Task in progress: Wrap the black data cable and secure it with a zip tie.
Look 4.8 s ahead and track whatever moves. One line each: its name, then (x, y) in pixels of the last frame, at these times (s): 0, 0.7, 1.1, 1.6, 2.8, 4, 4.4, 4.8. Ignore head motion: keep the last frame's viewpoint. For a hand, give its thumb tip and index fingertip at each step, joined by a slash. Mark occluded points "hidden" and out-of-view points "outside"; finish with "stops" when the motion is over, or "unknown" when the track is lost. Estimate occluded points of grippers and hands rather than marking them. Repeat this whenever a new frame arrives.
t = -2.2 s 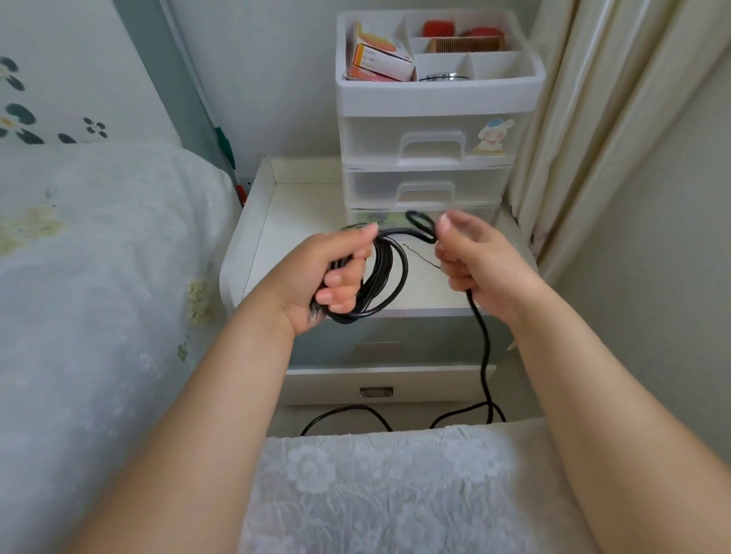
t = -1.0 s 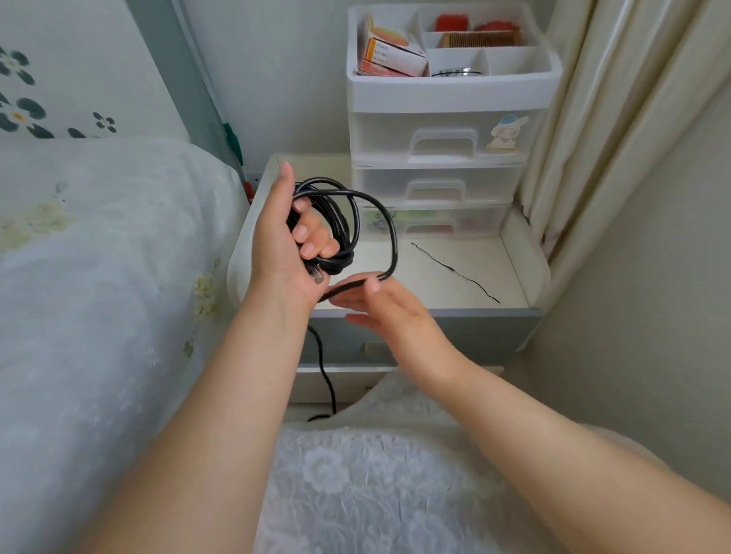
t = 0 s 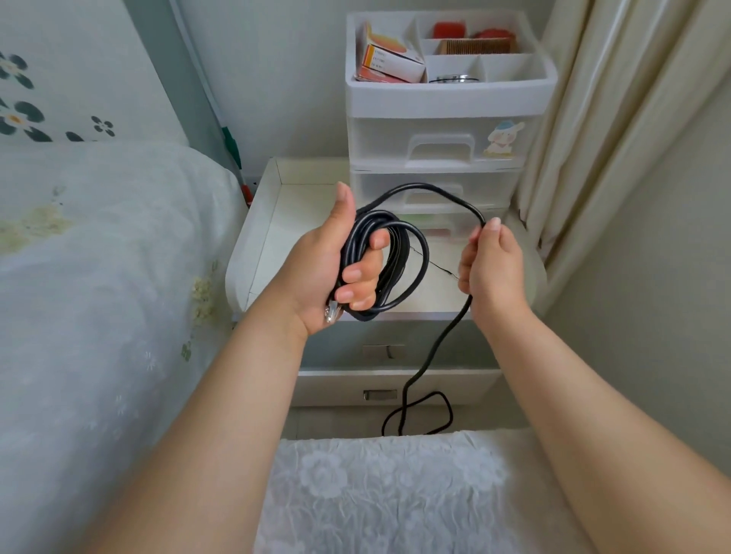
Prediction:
black data cable: (379, 263) (339, 213) (300, 184) (359, 208) (384, 248) (382, 261) (376, 259) (313, 228)
left hand: (342, 182)/(381, 248) (297, 180)/(347, 202) (269, 169)/(328, 190) (401, 223)/(381, 245) (424, 257)/(403, 273) (408, 242)/(379, 279) (337, 184)/(374, 247) (274, 198)/(286, 211)
right hand: (494, 221)/(472, 242) (375, 282)/(365, 297) (380, 284)/(387, 293) (370, 306)/(360, 316) (416, 292)/(431, 315) (408, 233)/(430, 235) (417, 230)/(420, 267) (394, 266)/(391, 270)

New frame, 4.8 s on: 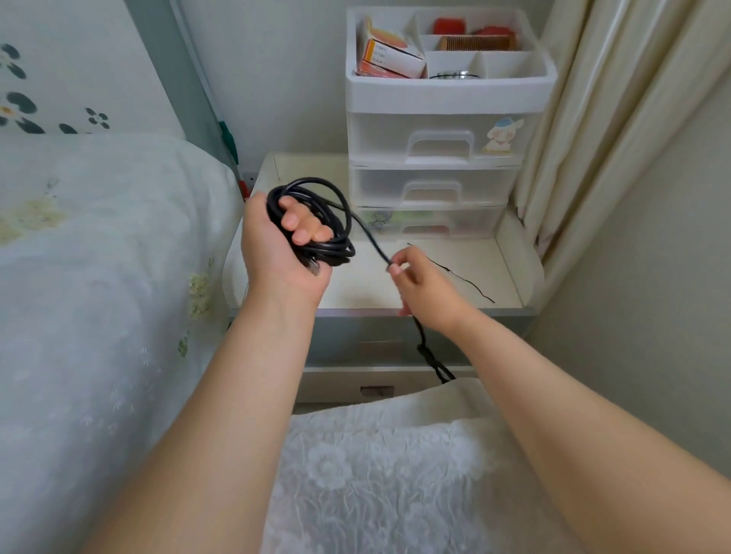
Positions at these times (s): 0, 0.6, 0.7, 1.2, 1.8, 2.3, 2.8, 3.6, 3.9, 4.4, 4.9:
black data cable: (313, 223) (244, 210) (244, 197) (351, 258) (399, 296) (403, 284) (404, 293) (318, 215) (291, 185) (348, 218) (380, 273)
left hand: (275, 192)/(287, 204) (199, 184)/(220, 197) (196, 160)/(232, 181) (351, 182)/(365, 241) (380, 202)/(408, 274) (428, 254)/(420, 257) (417, 258)/(399, 274) (277, 163)/(310, 204) (333, 158)/(324, 194) (419, 244)/(365, 233) (427, 323)/(379, 312)
right hand: (393, 262)/(390, 267) (349, 284)/(356, 299) (349, 273)/(357, 287) (369, 253)/(377, 266) (387, 240)/(428, 263) (397, 224)/(428, 233) (425, 239)/(443, 257) (372, 285)/(369, 298) (362, 310)/(356, 314) (396, 291)/(374, 295) (395, 289)/(428, 265)

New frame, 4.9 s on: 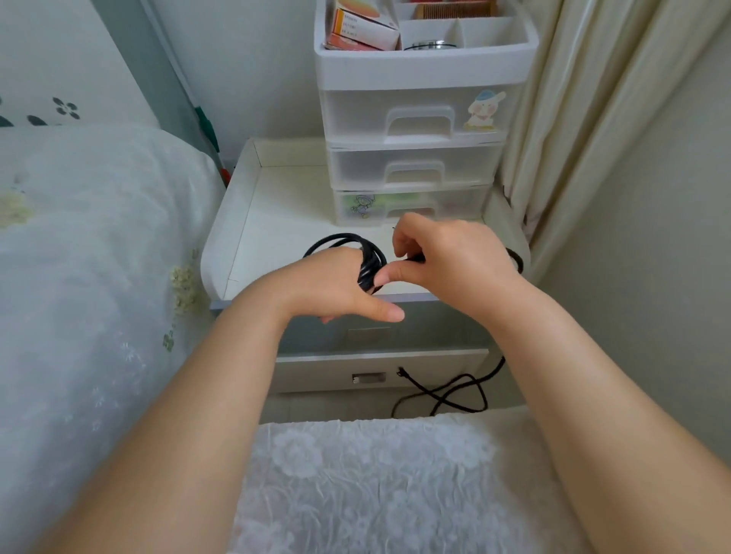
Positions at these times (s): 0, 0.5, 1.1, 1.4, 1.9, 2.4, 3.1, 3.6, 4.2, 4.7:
black data cable: (354, 258) (382, 282) (325, 210) (272, 207) (272, 188) (335, 287) (283, 220) (365, 266) (282, 214) (259, 220)
left hand: (403, 308)/(356, 298) (379, 222)/(383, 275) (269, 146)/(308, 184) (187, 155)/(251, 186) (315, 149)/(319, 213) (378, 212)/(354, 287) (337, 222)/(316, 242) (384, 222)/(371, 250) (236, 159)/(258, 193) (199, 164)/(224, 203)
right hand: (367, 274)/(404, 248) (392, 204)/(404, 230) (357, 267)/(359, 254) (364, 299)/(348, 263) (349, 271)/(343, 266) (339, 274)/(376, 255) (404, 231)/(414, 261) (411, 209)/(397, 236) (376, 290)/(384, 285) (370, 289)/(377, 293)

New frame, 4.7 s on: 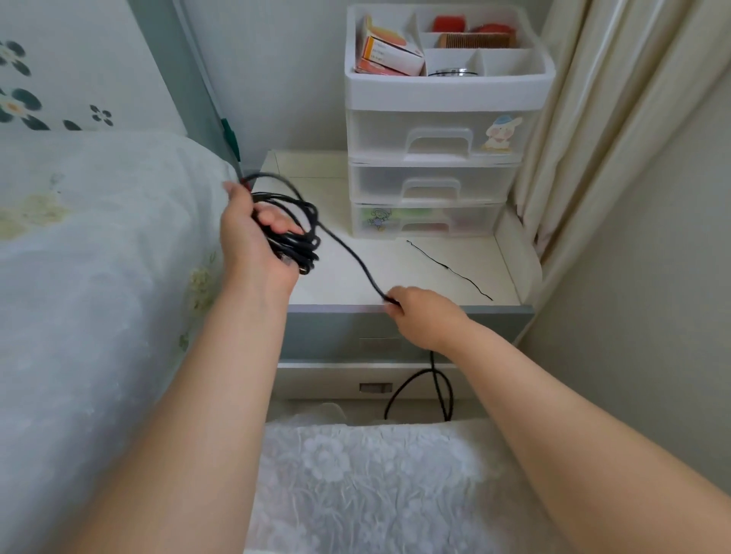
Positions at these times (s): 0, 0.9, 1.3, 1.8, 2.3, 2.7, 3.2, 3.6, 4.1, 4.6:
black data cable: (286, 228) (368, 237) (333, 234) (342, 239) (353, 252) (389, 299) (392, 291) (405, 288) (385, 235) (307, 236)
left hand: (236, 175)/(258, 212) (303, 166)/(355, 207) (279, 169)/(320, 212) (373, 188)/(376, 245) (393, 203)/(380, 266) (408, 222)/(418, 293) (442, 291)/(414, 294) (431, 275)/(419, 288) (378, 193)/(378, 214) (291, 188)/(301, 208)
right hand: (385, 299)/(391, 303) (389, 269)/(385, 290) (393, 296)/(382, 288) (370, 288)/(379, 288) (378, 286)/(383, 300) (378, 276)/(419, 267) (404, 257)/(425, 259) (402, 254)/(436, 247) (412, 236)/(403, 251) (359, 281)/(361, 280)

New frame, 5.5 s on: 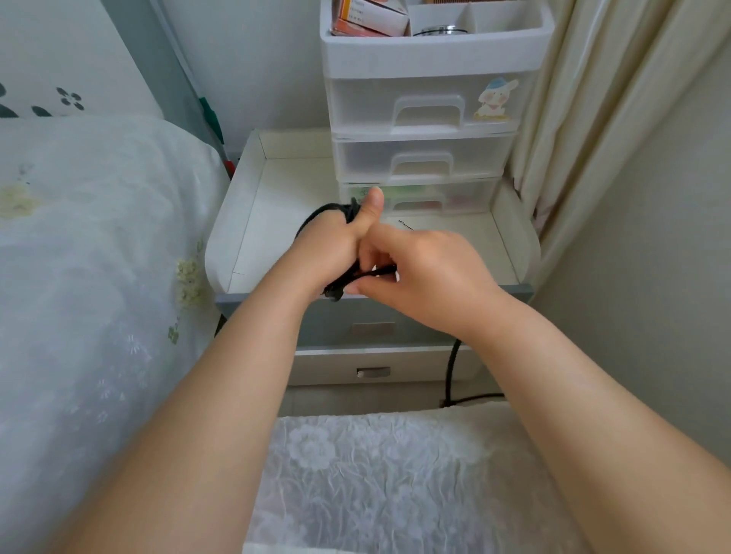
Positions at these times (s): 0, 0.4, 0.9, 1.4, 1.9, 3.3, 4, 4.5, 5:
black data cable: (339, 249) (378, 288) (398, 272) (371, 221) (317, 224) (391, 282) (405, 274) (371, 217) (340, 236)
left hand: (385, 182)/(363, 252) (418, 217)/(400, 284) (431, 242)/(405, 268) (319, 150)/(354, 195) (257, 164)/(281, 199) (429, 283)/(401, 290) (421, 249)/(420, 268) (325, 153)/(357, 189) (294, 176)/(319, 205)
right hand: (349, 285)/(370, 258) (385, 259)/(419, 223) (452, 195)/(482, 224) (442, 210)/(442, 256) (382, 278)/(382, 282) (448, 217)/(463, 233) (429, 190)/(437, 218) (404, 239)/(389, 230) (350, 261)/(371, 256)

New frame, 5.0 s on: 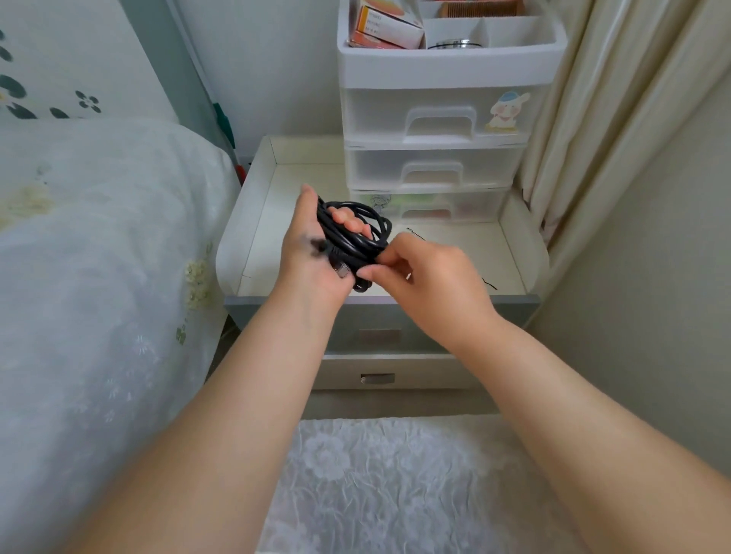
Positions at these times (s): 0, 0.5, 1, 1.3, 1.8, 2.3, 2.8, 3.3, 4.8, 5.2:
black data cable: (353, 242) (362, 258) (389, 296) (388, 322) (411, 319) (422, 299) (384, 283) (377, 281) (414, 330) (410, 318)
thin black twist tie: (450, 256) (450, 256) (450, 256) (450, 256) (450, 256) (450, 256) (450, 256) (449, 248) (427, 305) (423, 296)
left hand: (309, 183)/(334, 212) (366, 182)/(379, 236) (386, 195)/(426, 279) (400, 216)/(417, 314) (391, 201)/(430, 296) (419, 306)/(418, 280) (368, 278)/(362, 277) (359, 276)/(353, 276) (437, 295)/(405, 312) (435, 285)/(404, 306)
right hand: (362, 268)/(383, 263) (365, 261)/(377, 259) (368, 287)/(368, 240) (361, 303)/(365, 288) (362, 278)/(386, 273) (386, 247)/(411, 260) (431, 202)/(427, 223) (456, 250)/(462, 259) (382, 251)/(396, 265) (405, 254)/(392, 260)

